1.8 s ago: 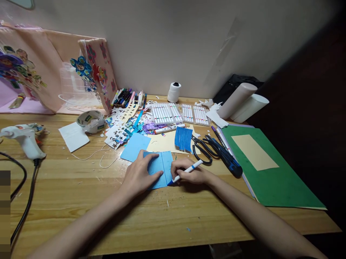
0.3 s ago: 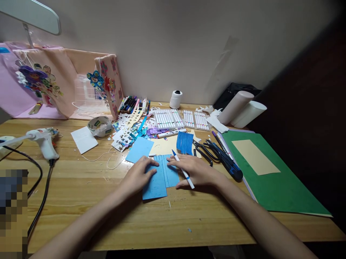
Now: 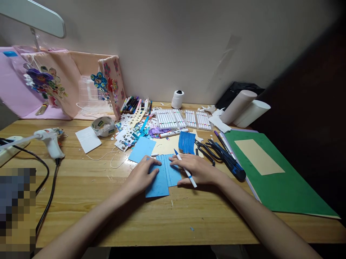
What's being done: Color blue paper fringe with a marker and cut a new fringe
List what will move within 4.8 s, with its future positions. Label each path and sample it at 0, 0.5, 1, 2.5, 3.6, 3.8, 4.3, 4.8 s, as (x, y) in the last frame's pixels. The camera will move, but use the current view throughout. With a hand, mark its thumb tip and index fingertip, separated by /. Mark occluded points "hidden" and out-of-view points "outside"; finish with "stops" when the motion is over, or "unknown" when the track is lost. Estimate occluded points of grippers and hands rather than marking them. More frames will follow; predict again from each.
white marker with blue tip: (186, 169) (185, 164) (184, 164) (186, 170) (188, 176) (188, 175) (187, 173) (188, 161)
plain light blue paper card: (156, 180) (156, 179) (156, 180) (157, 180) (157, 180) (157, 180) (157, 180) (145, 161)
left hand: (158, 169)/(162, 165) (159, 170)/(161, 163) (159, 170)/(161, 163) (161, 172)/(161, 164) (160, 172)/(161, 164) (160, 172)/(161, 164) (161, 172)/(161, 164) (151, 152)/(151, 147)
right hand: (179, 185)/(170, 168) (177, 160)/(170, 155) (174, 164)/(174, 164) (176, 171)/(177, 173) (180, 182)/(180, 185) (180, 182)/(180, 185) (178, 177)/(179, 180) (178, 164)/(173, 160)

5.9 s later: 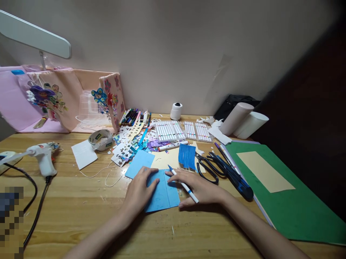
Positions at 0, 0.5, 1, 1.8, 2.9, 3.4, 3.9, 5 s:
white marker with blue tip: (183, 184) (184, 182) (183, 182) (185, 181) (186, 180) (186, 184) (184, 178) (186, 177)
left hand: (158, 178)/(160, 171) (160, 180)/(163, 174) (162, 184)/(164, 175) (163, 185)/(165, 177) (163, 184)/(166, 174) stops
right hand: (182, 210)/(169, 184) (176, 186)/(169, 182) (176, 186)/(170, 183) (176, 181)/(169, 179) (177, 180)/(170, 178) (177, 181)/(170, 173) (178, 178)/(173, 175) (178, 178)/(175, 177)

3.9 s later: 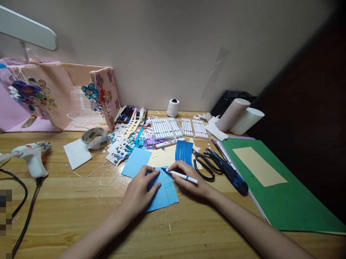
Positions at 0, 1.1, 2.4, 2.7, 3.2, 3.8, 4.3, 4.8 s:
white marker with blue tip: (181, 176) (182, 175) (189, 186) (189, 188) (188, 190) (188, 189) (189, 183) (184, 180)
plain light blue paper card: (156, 191) (155, 190) (155, 189) (155, 189) (155, 190) (155, 189) (155, 190) (143, 174)
left hand: (159, 183)/(162, 171) (159, 183)/(162, 172) (163, 188)/(161, 172) (163, 188)/(161, 172) (163, 188)/(162, 172) (163, 188)/(162, 172) (162, 186)/(162, 172) (142, 166)/(146, 165)
right hand: (174, 176)/(170, 173) (174, 176)/(172, 175) (177, 191)/(180, 193) (180, 194)/(181, 197) (179, 197)/(181, 200) (179, 195)/(182, 199) (178, 185)/(179, 187) (175, 180)/(171, 181)

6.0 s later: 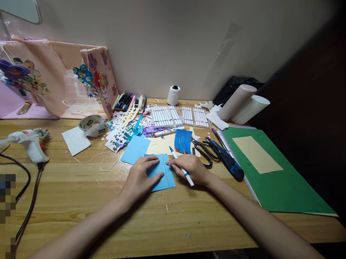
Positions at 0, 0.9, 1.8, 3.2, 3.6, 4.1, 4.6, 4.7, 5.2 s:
right hand: (173, 166)/(169, 166) (173, 165)/(169, 167) (175, 159)/(171, 157) (174, 161)/(171, 159) (175, 161)/(171, 160) (175, 161)/(172, 161) (175, 159)/(173, 160) (175, 160)/(173, 160) (177, 165)/(176, 166)

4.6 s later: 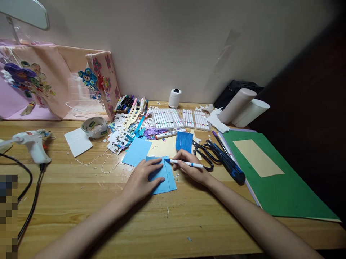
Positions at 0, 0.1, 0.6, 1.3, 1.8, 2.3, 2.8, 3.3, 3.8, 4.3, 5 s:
white marker with blue tip: (184, 163) (184, 164) (187, 167) (189, 173) (189, 175) (189, 177) (188, 175) (190, 159) (183, 160) (183, 160) (185, 157)
left hand: (163, 177)/(165, 165) (163, 177)/(165, 165) (163, 178)/(166, 166) (163, 177)/(165, 165) (165, 183)/(165, 165) (165, 184)/(165, 166) (165, 185)/(165, 166) (163, 179)/(164, 162) (165, 175)/(168, 161) (165, 176)/(170, 163) (165, 175)/(172, 163)
right hand: (177, 161)/(175, 162) (177, 162)/(174, 163) (178, 167)/(177, 169) (182, 176)/(181, 180) (182, 180)/(182, 183) (182, 183)/(183, 185) (180, 180)/(181, 186) (184, 158)/(178, 160) (176, 160)/(172, 158) (177, 160)/(172, 158) (181, 153)/(175, 154)

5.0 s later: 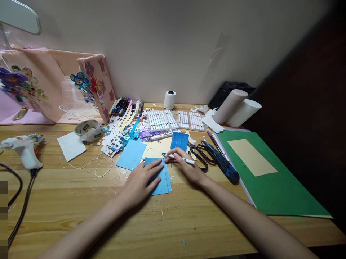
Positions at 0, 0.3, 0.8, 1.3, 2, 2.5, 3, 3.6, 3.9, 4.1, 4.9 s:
white marker with blue tip: (179, 158) (184, 157) (182, 160) (181, 163) (184, 163) (185, 166) (186, 171) (186, 174) (185, 175) (185, 175) (184, 164)
right hand: (174, 154)/(169, 155) (173, 153)/(174, 156) (170, 157)/(173, 160) (170, 160)/(174, 163) (171, 157)/(175, 166) (171, 160)/(176, 170) (170, 169)/(179, 179) (169, 175)/(181, 183) (169, 177)/(181, 183) (169, 178)/(179, 184) (172, 157)/(173, 166)

